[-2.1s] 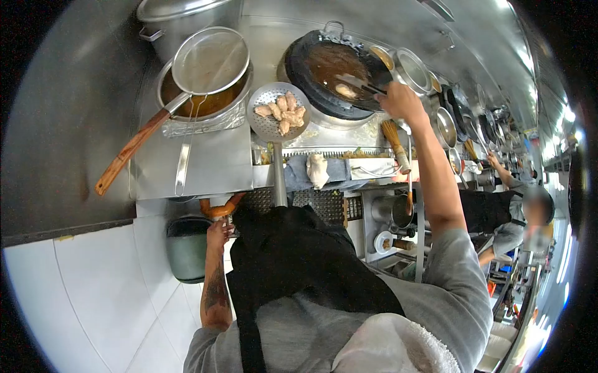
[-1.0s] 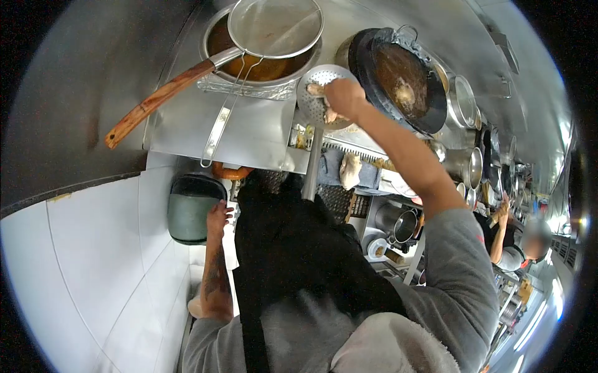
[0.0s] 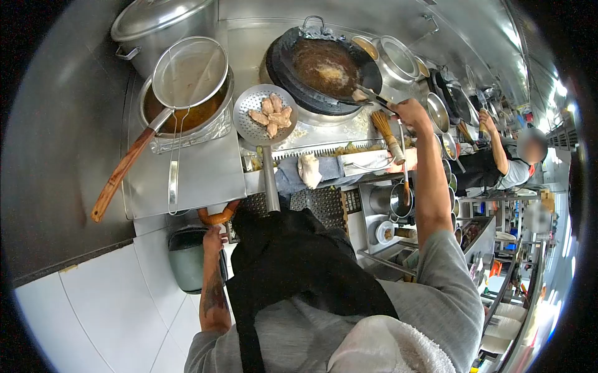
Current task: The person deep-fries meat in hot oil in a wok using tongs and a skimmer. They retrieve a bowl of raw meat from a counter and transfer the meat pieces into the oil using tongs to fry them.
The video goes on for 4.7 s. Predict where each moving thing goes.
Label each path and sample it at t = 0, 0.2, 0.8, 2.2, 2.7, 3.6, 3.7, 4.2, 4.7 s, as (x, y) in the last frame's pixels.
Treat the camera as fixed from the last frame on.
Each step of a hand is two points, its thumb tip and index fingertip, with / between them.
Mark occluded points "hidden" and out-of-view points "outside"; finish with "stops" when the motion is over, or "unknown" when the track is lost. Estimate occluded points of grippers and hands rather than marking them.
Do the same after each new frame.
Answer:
metal tongs with black grips: (372, 97) (373, 88) (267, 119) (377, 96) (295, 128) (271, 118) (270, 121) (258, 115) (321, 87)
meat piece: (360, 94) (339, 88) hidden hidden hidden hidden hidden hidden hidden
meat piece: (258, 117) (258, 117) (255, 118) (355, 85) hidden hidden hidden hidden hidden
meat piece: hidden hidden hidden hidden hidden (244, 120) (244, 120) (244, 120) (291, 74)
left hand: (217, 226)/(220, 227) (215, 234)/(219, 236) (218, 256)/(220, 252) (214, 241)/(218, 242) (221, 256)/(219, 255) (227, 267)/(223, 262) (228, 268)/(224, 262) (218, 262)/(220, 256) (219, 256)/(223, 255)
right hand: (390, 105)/(399, 117) (383, 98)/(395, 100) (283, 120)/(287, 118) (395, 96)/(403, 102) (310, 133)/(311, 125) (293, 121)/(294, 118) (285, 122)/(288, 120) (265, 111)/(276, 112) (340, 98)/(343, 95)

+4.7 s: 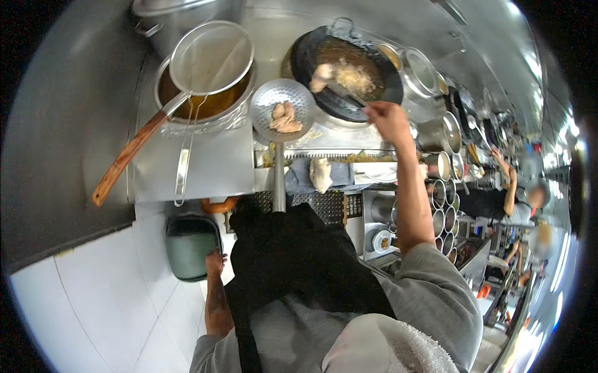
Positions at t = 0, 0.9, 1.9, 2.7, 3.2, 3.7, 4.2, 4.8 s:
metal tongs with black grips: (349, 95) (317, 135) (297, 116) (388, 86) (292, 131) (287, 128) (326, 99) (409, 109)
meat piece: (291, 127) (291, 127) (278, 117) (357, 74) hidden hidden hidden hidden
meat piece: hidden hidden hidden (276, 127) (276, 127) (272, 129) (297, 91) (374, 100)
left hand: (218, 248)/(222, 247) (214, 248)/(219, 249) (218, 260)/(221, 261) (211, 245)/(214, 243) (216, 256)/(221, 258) (216, 261)/(220, 260) (217, 254)/(221, 254) (213, 235)/(218, 235)
right hand: (366, 110)/(369, 106) (337, 141)/(338, 138) (314, 112)/(317, 108) (408, 104)/(413, 107) (308, 136)/(315, 132) (304, 131)/(309, 126) (353, 108)/(356, 102) (416, 124)/(424, 118)

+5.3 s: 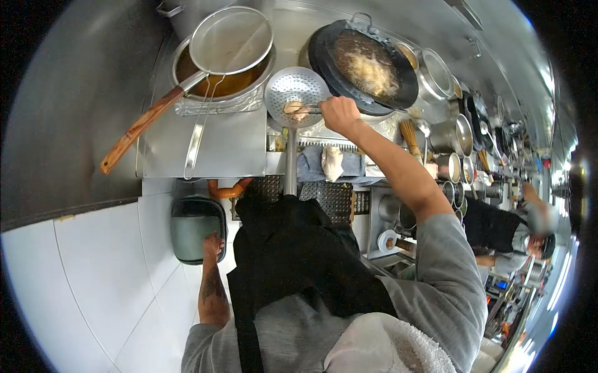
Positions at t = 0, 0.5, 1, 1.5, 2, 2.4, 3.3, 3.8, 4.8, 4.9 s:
metal tongs with black grips: (311, 110) (298, 99) (318, 108) (302, 103) (296, 99) (354, 83) (422, 101) (345, 110) (314, 103) (323, 101)
meat piece: (292, 107) (293, 101) (293, 107) (291, 106) (286, 105) (321, 77) hidden hidden hidden hidden
meat piece: (301, 114) (301, 114) (301, 114) (301, 114) (301, 114) (301, 114) (301, 114) (301, 114) (292, 97) (296, 91)
left hand: (215, 232)/(219, 233) (222, 251)/(225, 252) (219, 233)/(223, 231) (218, 242)/(223, 242) (229, 245)/(233, 247) (226, 234)/(229, 235) (227, 226)/(224, 227) (216, 230)/(220, 234) (216, 236)/(220, 236) (215, 235)/(219, 235)
right hand: (328, 111)/(329, 112) (311, 96)/(311, 94) (338, 110)/(340, 107) (317, 97)/(320, 98) (308, 93)/(315, 87) (376, 91)/(379, 89) (431, 112)/(433, 117) (360, 117)/(361, 115) (333, 113)/(334, 108) (340, 113)/(341, 106)

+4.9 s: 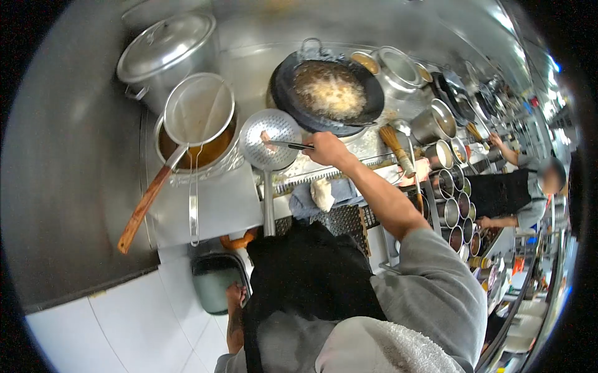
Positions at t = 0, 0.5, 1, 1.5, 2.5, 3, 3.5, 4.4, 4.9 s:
metal tongs with black grips: (292, 145) (389, 103) (287, 176) (256, 207) (242, 230) (202, 237) (179, 197) (186, 205) (189, 209)
wire-handled mesh skimmer: (194, 156) (194, 156) (194, 156) (194, 156) (194, 156) (194, 156) (194, 156) (306, 94) (352, 114)
meat piece: (267, 140) (376, 100) hidden hidden hidden hidden hidden hidden hidden
left hand: (236, 284)/(239, 283) (234, 272)/(236, 273) (241, 262)/(244, 264) (264, 222)/(268, 220) (257, 248)/(248, 251) (210, 251)/(199, 249) (188, 209)/(177, 207) (306, 111)/(306, 114) (339, 132)/(337, 134)
right hand: (309, 150)/(309, 143) (398, 110)/(403, 109) (305, 187)/(308, 193) (269, 233)/(265, 234) (356, 241)/(356, 235) (358, 281)/(357, 285) (367, 307)/(363, 308) (384, 279)/(381, 281) (402, 269)/(401, 269)

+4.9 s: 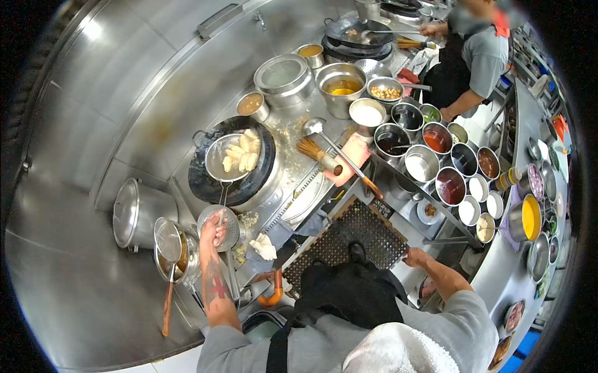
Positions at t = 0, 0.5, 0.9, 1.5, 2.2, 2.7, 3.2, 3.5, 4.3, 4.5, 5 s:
wire-handled mesh skimmer: (225, 186) (189, 171) (217, 178) (187, 182) (218, 166) (223, 180) stops
long steel ladle with wooden grip: (340, 153) (340, 153) (340, 153) (340, 153) (299, 63) (304, 79) (306, 67) (296, 82) (308, 70) (302, 69) (301, 85)
bamboo wok brush: (319, 155) (319, 155) (319, 155) (319, 155) (319, 155) (317, 154) (330, 142) (320, 153) (338, 155) (329, 159) (336, 171)
left hand: (216, 212)/(222, 210) (193, 201)/(193, 198) (211, 209)/(213, 206) (190, 213)/(189, 209) (223, 196)/(216, 190) (344, 164)/(335, 159) (341, 156)/(336, 149) (329, 169)/(325, 161) (340, 179)/(342, 171) (334, 178)/(335, 171) (340, 196)/(341, 185)
right hand: (404, 258)/(406, 258) (395, 267)/(396, 264) (399, 270)/(401, 269) (365, 195)/(377, 185) (307, 80)/(312, 79) (309, 84)/(310, 86) (320, 83)/(323, 82) (293, 82)/(291, 86) (320, 85)/(325, 87) (309, 83)/(313, 85) (307, 89)/(309, 89)

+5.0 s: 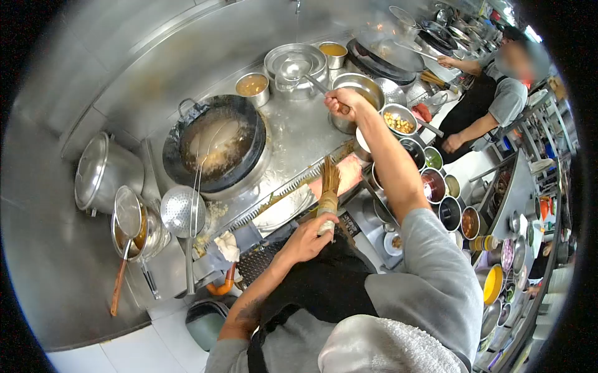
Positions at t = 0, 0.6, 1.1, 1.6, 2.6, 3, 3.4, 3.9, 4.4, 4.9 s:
wire-handled mesh skimmer: (200, 164) (200, 164) (200, 164) (200, 164) (200, 164) (200, 164) (197, 178) (211, 159) (199, 172) (178, 176)
long steel ladle with wooden grip: (318, 86) (329, 136) (324, 161) (322, 158) stops
bamboo wok brush: (328, 194) (321, 246) (315, 211) (310, 162) (278, 140) (310, 164) (308, 171) stops
left hand: (330, 232)/(335, 220) (319, 289)/(324, 279) (323, 245)/(324, 236) (343, 191)/(335, 183) (272, 257)/(267, 249) (265, 270)/(261, 261) (205, 211)/(194, 204) (270, 240)/(266, 231) (203, 212)/(195, 197) (173, 209)/(177, 205)
right hand: (327, 97)/(330, 98) (342, 188)/(344, 189) (337, 194)/(345, 194) (339, 174)/(334, 182) (274, 142)/(283, 144) (312, 178)/(314, 172) (304, 226)/(309, 222) (291, 257)/(293, 245) (300, 236)/(308, 236) (345, 299)/(349, 304)

